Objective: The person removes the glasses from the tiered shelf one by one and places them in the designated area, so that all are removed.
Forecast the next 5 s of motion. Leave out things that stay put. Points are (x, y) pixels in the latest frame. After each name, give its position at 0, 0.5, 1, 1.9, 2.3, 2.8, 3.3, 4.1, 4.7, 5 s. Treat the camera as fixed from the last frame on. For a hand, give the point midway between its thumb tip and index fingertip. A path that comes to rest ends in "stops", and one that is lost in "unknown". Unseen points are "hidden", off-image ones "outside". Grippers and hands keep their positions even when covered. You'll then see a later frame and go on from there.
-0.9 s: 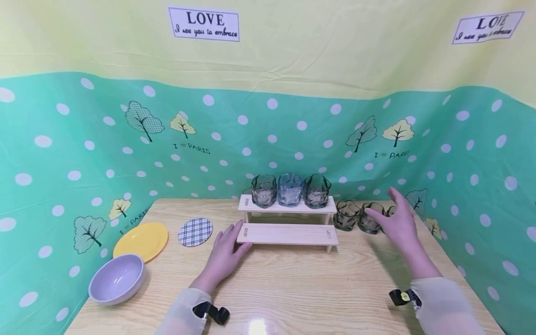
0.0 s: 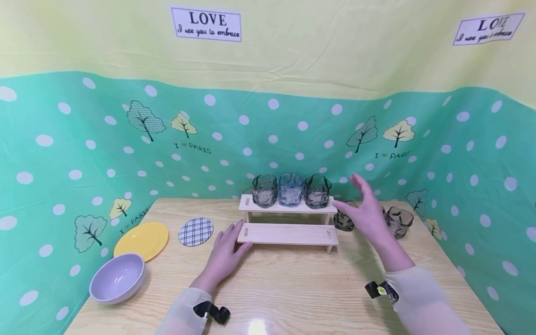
smoky gray glass tumbler: (317, 191) (317, 191) (317, 190) (318, 190) (318, 190) (319, 191) (322, 195) (332, 205) (345, 213) (352, 216)
right hand: (344, 186) (326, 184) (319, 183) (316, 183) (315, 183) (316, 185) (318, 187) (328, 197) (340, 205) (346, 209)

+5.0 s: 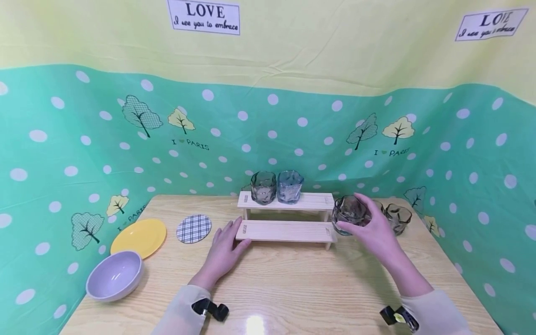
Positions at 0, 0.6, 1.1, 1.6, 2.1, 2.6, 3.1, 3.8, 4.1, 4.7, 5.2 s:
smoky gray glass tumbler: (351, 214) (358, 222) (359, 229) (358, 232) stops
right hand: (345, 207) (353, 213) (356, 222) (354, 228) (353, 230) (351, 232) (351, 232) (353, 219) (346, 208) (322, 191) (304, 183)

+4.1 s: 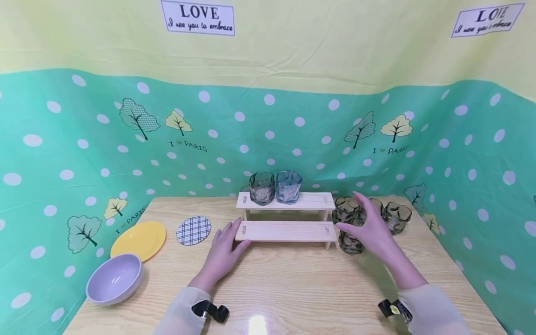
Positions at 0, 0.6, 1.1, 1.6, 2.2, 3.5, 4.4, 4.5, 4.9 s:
blue glass tumbler: (288, 186) (288, 186) (288, 186) (288, 186) (290, 187) (290, 187) (293, 189) (294, 190) (300, 196)
right hand: (345, 207) (320, 190) (302, 183) (294, 180) (287, 179) (284, 180) (287, 184) (288, 185) (294, 191)

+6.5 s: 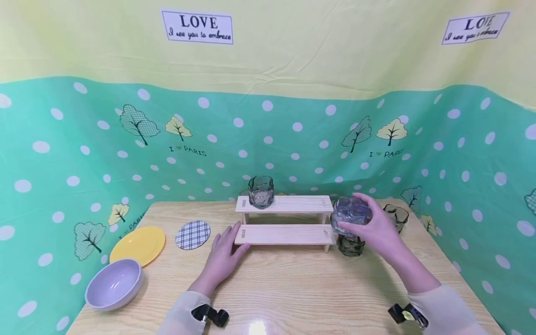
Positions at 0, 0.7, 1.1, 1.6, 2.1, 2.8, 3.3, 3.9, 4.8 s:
blue glass tumbler: (351, 215) (382, 219) (391, 224) (392, 230) (389, 237) (385, 239) stops
right hand: (346, 208) (379, 210) (390, 216) (392, 223) (389, 231) (382, 233) (382, 235) (382, 231) (361, 213)

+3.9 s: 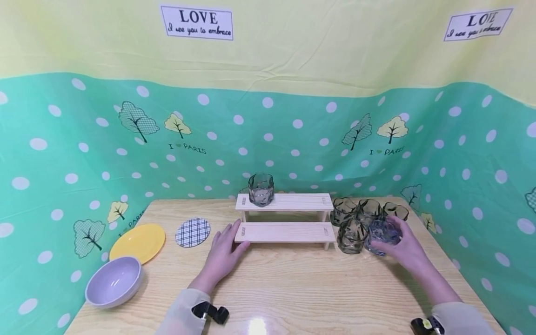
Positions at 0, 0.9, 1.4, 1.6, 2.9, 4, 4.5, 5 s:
right hand: (382, 229) (362, 211) (331, 200) (319, 197) (271, 187) (260, 182) stops

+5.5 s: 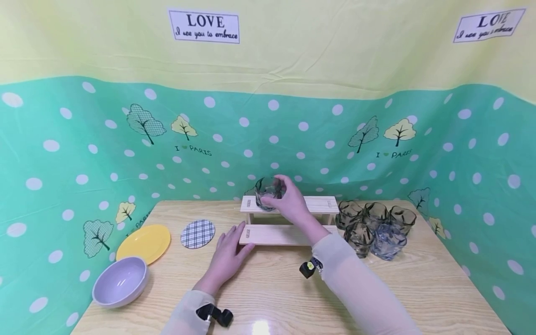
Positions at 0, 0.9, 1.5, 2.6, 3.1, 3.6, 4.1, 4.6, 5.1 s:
smoky gray glass tumbler: (270, 194) (287, 197) (311, 202) (335, 206) (343, 208) (353, 213) (364, 217) (381, 222) (396, 226)
right hand: (265, 187) (283, 191) (307, 196) (332, 199) (339, 202) (349, 205) (360, 211) (377, 216) (395, 221)

